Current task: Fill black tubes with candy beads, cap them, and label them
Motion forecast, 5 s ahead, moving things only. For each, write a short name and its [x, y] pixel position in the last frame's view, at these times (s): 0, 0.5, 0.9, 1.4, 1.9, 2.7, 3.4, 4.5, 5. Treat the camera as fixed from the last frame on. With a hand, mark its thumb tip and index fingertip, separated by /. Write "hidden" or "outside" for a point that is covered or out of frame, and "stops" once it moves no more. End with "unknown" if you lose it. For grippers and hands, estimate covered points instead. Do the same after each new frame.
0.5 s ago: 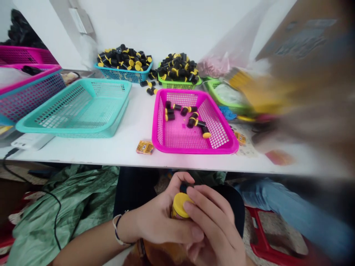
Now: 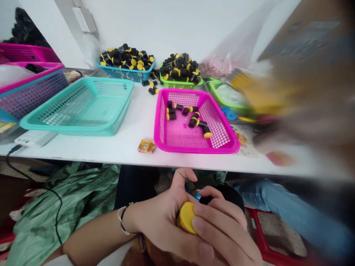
black tube with yellow cap: [187, 219] [188, 215] [186, 209] [177, 199] [213, 132] [209, 143] stops
orange printed label sleeve: [180, 221] [181, 219] [181, 217] [202, 161] [213, 133] [209, 143] stops
black tube with yellow cap: [207, 132] [207, 132] [207, 132] [207, 132] [207, 132] [203, 126] [211, 176] [205, 186] [202, 189]
orange printed label sleeve: [146, 146] [146, 146] [146, 146] [146, 146] [146, 146] [148, 145] [166, 180] [183, 195] [184, 193]
left hand: [207, 264]/[195, 203] [215, 249]/[199, 203] [206, 239]/[198, 201] [195, 229]/[185, 180] [149, 158]/[152, 151] [140, 154]/[150, 150] [175, 183]/[171, 175] [187, 194]/[160, 153] [183, 191]/[150, 149]
right hand: [202, 238]/[195, 224] [200, 224]/[183, 219] [196, 230]/[185, 209] [183, 217]/[173, 203] [217, 141]/[206, 130] [198, 130]/[200, 126] [214, 185]/[221, 172] [216, 186]/[214, 172] [208, 191]/[210, 176]

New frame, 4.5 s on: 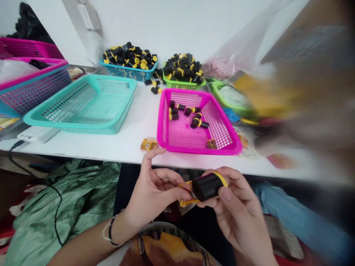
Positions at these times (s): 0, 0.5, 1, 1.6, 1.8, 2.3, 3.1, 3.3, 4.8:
black tube with yellow cap: [209, 187] [206, 189] [203, 196] [197, 192] [189, 181] [188, 194] [187, 206] [189, 203] [208, 140]
orange printed label sleeve: [187, 194] [189, 192] [184, 203] [188, 195] [183, 184] [187, 199] hidden hidden [208, 141]
left hand: [191, 194]/[164, 153] [187, 191]/[155, 148] [190, 215]/[202, 207] [196, 205]/[200, 178] [195, 195]/[195, 170] [209, 213]/[198, 173] [210, 235]/[196, 172] [205, 228]/[191, 169] [149, 153]/[158, 148]
right hand: [221, 187]/[218, 173] [212, 192]/[214, 177] [200, 205]/[210, 182] [195, 208]/[206, 180] [188, 212]/[199, 183] [183, 209]/[188, 187] [199, 223]/[182, 212] [198, 221]/[182, 214] [215, 150]/[204, 143]

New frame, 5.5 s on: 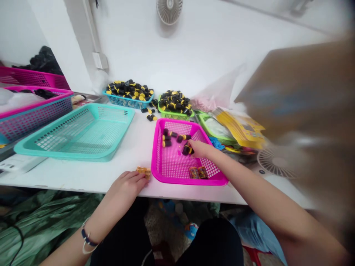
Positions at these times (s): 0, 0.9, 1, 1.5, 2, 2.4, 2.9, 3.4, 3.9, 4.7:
black tube with yellow cap: [192, 151] [226, 214] [228, 218] [215, 228] [202, 229] [193, 242] [187, 219] [183, 230] [182, 236] [180, 233]
orange printed label sleeve: [144, 172] [192, 228] [198, 240] [195, 239] [183, 236] [183, 240] [182, 225] [181, 233] [181, 242] [178, 239]
left hand: [140, 182]/[149, 181] [194, 245]/[183, 210] [190, 235]/[186, 213] [176, 231]/[195, 214] [187, 244]/[190, 219] [189, 256]/[188, 223] [191, 235]/[181, 195] [201, 244]/[193, 210] [199, 250]/[189, 200] [176, 236]/[182, 198]
right hand: [187, 152]/[187, 148] [218, 224]/[232, 213] [219, 226]/[234, 215] [214, 230]/[218, 225] [192, 238]/[205, 234] [193, 256]/[201, 234] [175, 239]/[183, 211] [181, 249]/[181, 221] [181, 250]/[180, 227] [183, 244]/[178, 227]

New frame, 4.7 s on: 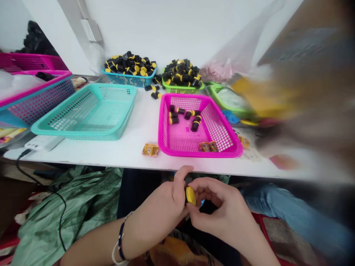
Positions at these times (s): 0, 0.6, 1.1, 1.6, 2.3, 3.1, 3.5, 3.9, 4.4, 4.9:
black tube with yellow cap: [189, 196] [186, 194] [189, 210] [189, 212] [200, 142] [198, 146] stops
orange printed label sleeve: [185, 200] [183, 199] hidden hidden [200, 143] [198, 146] stops
black tube with yellow cap: [195, 126] [195, 126] [195, 126] [195, 126] [195, 126] [199, 116] [214, 159] [215, 174] [204, 174] [188, 183]
orange printed label sleeve: [150, 150] [150, 150] [150, 150] [150, 150] [150, 150] [146, 150] [168, 180] [189, 188] [185, 185] [171, 186]
left hand: [185, 201]/[191, 169] [203, 207]/[188, 160] [211, 243]/[195, 168] [210, 242]/[204, 177] [148, 160]/[158, 152] [141, 151]/[142, 148] [176, 181]/[168, 178] [183, 184]/[190, 177] [182, 187]/[190, 170] [187, 195]/[185, 170]
right hand: [192, 207]/[188, 193] [187, 225]/[186, 193] [195, 232]/[188, 212] unknown

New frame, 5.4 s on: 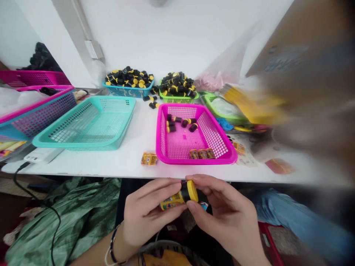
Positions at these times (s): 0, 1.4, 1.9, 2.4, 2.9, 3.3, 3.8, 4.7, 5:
black tube with yellow cap: [184, 194] [175, 197] [179, 202] [182, 211] [178, 217] [176, 205] [190, 145] [184, 154] [185, 154]
orange printed label sleeve: [172, 200] [175, 203] [175, 211] hidden hidden hidden [190, 146] [184, 154] [185, 154]
orange printed label sleeve: [149, 158] [149, 158] [149, 158] [149, 158] [149, 158] [149, 158] [149, 158] [151, 158] [142, 155]
left hand: [179, 204]/[183, 184] [193, 205]/[192, 168] [195, 224]/[183, 164] [208, 245]/[188, 164] [207, 264]/[206, 175] [194, 230]/[181, 162] [148, 164]/[152, 158] [149, 164]/[153, 165] [138, 160]/[137, 154]
right hand: [189, 202]/[196, 179] [181, 219]/[175, 186] [186, 229]/[177, 208] [192, 239]/[178, 220] [194, 247]/[177, 226] [183, 230]/[172, 213] [193, 153]/[190, 142] [193, 155]/[190, 150] [201, 144]/[200, 144]

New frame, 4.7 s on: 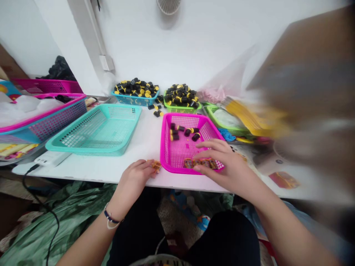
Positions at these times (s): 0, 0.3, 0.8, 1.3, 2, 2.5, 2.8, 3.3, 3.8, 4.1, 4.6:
black tube with yellow cap: [196, 137] [196, 137] [196, 137] [208, 175] [187, 199] [185, 194] [187, 202] [185, 193] [179, 187] [180, 195] [176, 200]
orange printed label sleeve: [156, 166] [150, 163] [166, 196] [191, 195] [177, 206] [175, 200] [176, 205] [176, 196] [176, 192] [179, 200] [173, 205]
left hand: [153, 171]/[157, 173] [143, 167]/[142, 161] [167, 191]/[164, 176] [176, 193]/[166, 162] [184, 208]/[140, 154] [177, 204]/[158, 162] [175, 211]/[181, 189] [176, 204]/[178, 183] [188, 198]/[159, 164] [193, 208]/[178, 177] [194, 216]/[186, 177]
right hand: [197, 165]/[194, 160] [205, 154]/[203, 154] [189, 130]/[190, 131] [206, 180]/[206, 160] [189, 210]/[191, 189] [190, 209]/[192, 183] [193, 216]/[196, 191] [190, 207]/[193, 183] [178, 219]/[189, 184] [182, 212]/[182, 188] [179, 221]/[177, 200]

